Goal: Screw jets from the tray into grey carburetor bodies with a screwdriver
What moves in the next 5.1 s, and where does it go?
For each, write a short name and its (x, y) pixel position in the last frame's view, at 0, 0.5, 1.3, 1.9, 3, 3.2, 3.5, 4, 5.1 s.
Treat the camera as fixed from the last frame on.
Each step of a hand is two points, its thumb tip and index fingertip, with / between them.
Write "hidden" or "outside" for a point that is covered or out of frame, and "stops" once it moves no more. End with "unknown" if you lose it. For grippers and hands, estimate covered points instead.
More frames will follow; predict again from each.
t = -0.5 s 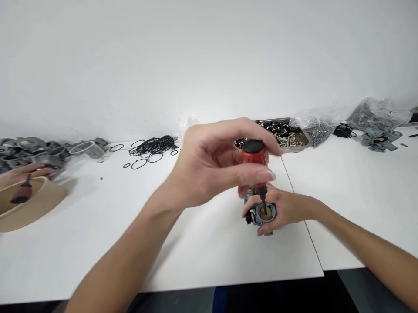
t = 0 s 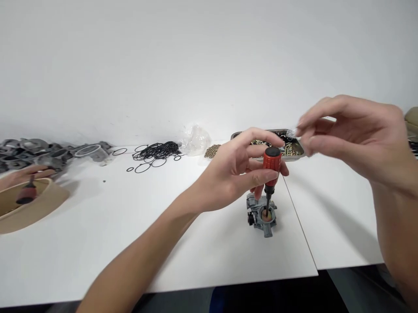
red-handled screwdriver: (271, 174) (256, 174) (276, 180) (275, 181) (274, 184) (278, 188) (270, 187) (269, 184) (246, 152)
grey carburetor body: (263, 214) (263, 214) (263, 214) (263, 214) (263, 217) (262, 217) (261, 216) (262, 216) (301, 207)
left hand: (287, 174)/(279, 151) (306, 191)/(282, 158) (292, 204)/(297, 145) (296, 193)/(297, 138) (290, 196)/(303, 170) (290, 192)/(308, 169) (285, 189)/(294, 169) (281, 189)/(296, 168) (242, 136)/(241, 126)
right hand: (299, 148)/(287, 140) (257, 163)/(254, 170) (265, 168)/(271, 172) (260, 160)/(301, 166) (265, 227)/(265, 217) (259, 227)/(261, 215) (260, 227)/(262, 216) (260, 227)/(261, 215) (310, 209)/(300, 202)

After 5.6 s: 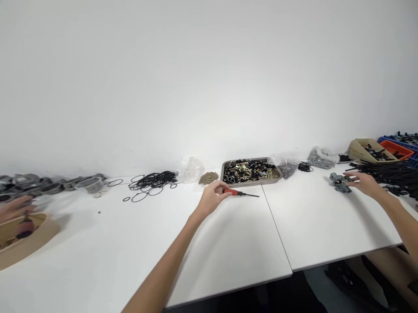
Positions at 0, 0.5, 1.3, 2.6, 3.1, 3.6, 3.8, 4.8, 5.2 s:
red-handled screwdriver: (235, 192) (230, 202) (230, 203) (232, 202) (231, 200) (231, 200) (230, 198) (229, 192) (230, 191)
grey carburetor body: (340, 183) (341, 183) (319, 193) (254, 236) stops
round brass disc: (254, 232) (254, 232) (254, 232) (254, 232) (259, 231) (261, 213) (263, 196) hidden hidden
left hand: (232, 192)/(228, 189) (225, 205)/(222, 205) (226, 205)/(222, 204) (226, 205)/(223, 204) (226, 203)/(223, 202) (225, 203)/(223, 201) (225, 200)/(222, 198) (222, 178)/(221, 183) (223, 178)/(223, 183)
right hand: (346, 182)/(343, 178) (347, 181)/(348, 184) (316, 193)/(314, 188) (263, 212)/(263, 214) (260, 229)/(261, 234) (257, 212)/(261, 213) (261, 196)/(263, 197) (255, 209)/(254, 207) (252, 211)/(252, 209)

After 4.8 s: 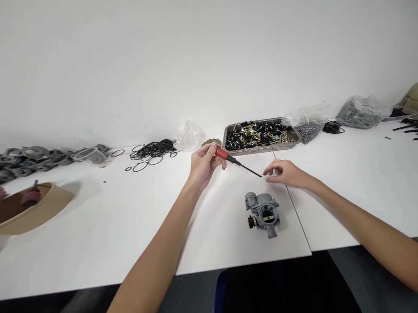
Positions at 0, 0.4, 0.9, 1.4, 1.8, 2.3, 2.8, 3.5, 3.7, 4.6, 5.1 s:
red-handled screwdriver: (231, 159) (232, 158) (234, 160) (235, 159) (236, 160) (243, 152) (246, 122) (245, 122) (254, 127) (257, 149) (269, 154)
tiny metal screw: (264, 177) (263, 178) (265, 179) (266, 180) (267, 181) (271, 169) (272, 165) (271, 163) (269, 167) hidden hidden
left hand: (219, 140)/(221, 148) (220, 140)/(222, 148) (224, 141)/(225, 148) (225, 141)/(226, 148) (227, 143)/(228, 150) (238, 131)/(236, 138) (249, 95)/(248, 105) (246, 93)/(248, 107) (262, 107)/(264, 111) (288, 102)/(288, 135) (290, 135)/(290, 149)
right hand: (265, 179)/(264, 176) (261, 182)/(262, 180) (263, 182)/(266, 181) (264, 182)/(268, 182) (265, 183)/(269, 184) (268, 171)/(272, 172) (267, 171)/(272, 172) (269, 169)/(274, 170) (265, 174)/(271, 174) (261, 239)/(246, 224) (260, 231)/(247, 214)

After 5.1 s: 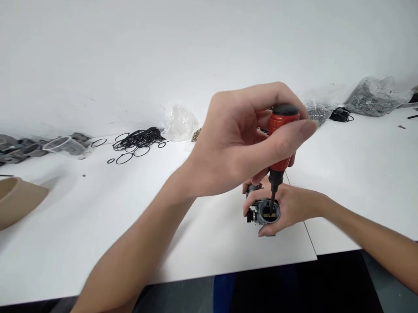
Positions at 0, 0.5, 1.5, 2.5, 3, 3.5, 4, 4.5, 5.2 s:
red-handled screwdriver: (280, 152) (285, 162) (270, 171) hidden hidden hidden hidden hidden hidden
grey carburetor body: (263, 210) (263, 210) (287, 178) (274, 191) (264, 204) stops
tiny metal screw: hidden hidden (266, 228) hidden hidden (257, 193) (260, 186) (263, 178) (263, 185)
left hand: (317, 123)/(314, 145) (323, 142)/(323, 155) unknown
right hand: (260, 237)/(246, 217) (260, 235)/(245, 217) (274, 184)/(269, 166) (267, 208)/(257, 192) (257, 209)/(251, 194) (255, 201)/(255, 196) (255, 193)/(255, 188) (257, 186)/(262, 181) (258, 193)/(262, 186)

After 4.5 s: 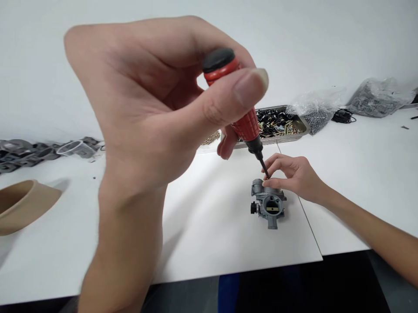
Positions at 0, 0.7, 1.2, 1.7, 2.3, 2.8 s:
red-handled screwdriver: hidden (258, 126) hidden (277, 150) (281, 160) (282, 167)
right hand: (262, 186)/(267, 182) (264, 193)/(267, 186) (275, 242)/(246, 201) (264, 230)/(251, 210) stops

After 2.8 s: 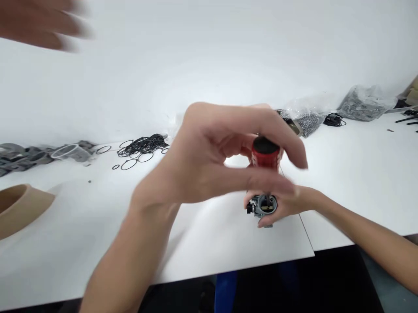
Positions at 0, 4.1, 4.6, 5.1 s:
red-handled screwdriver: (266, 165) (234, 128) (245, 131) (258, 136)
right hand: (258, 230)/(245, 210) (255, 202)/(260, 197) (258, 196)/(263, 196) (258, 200)/(262, 199)

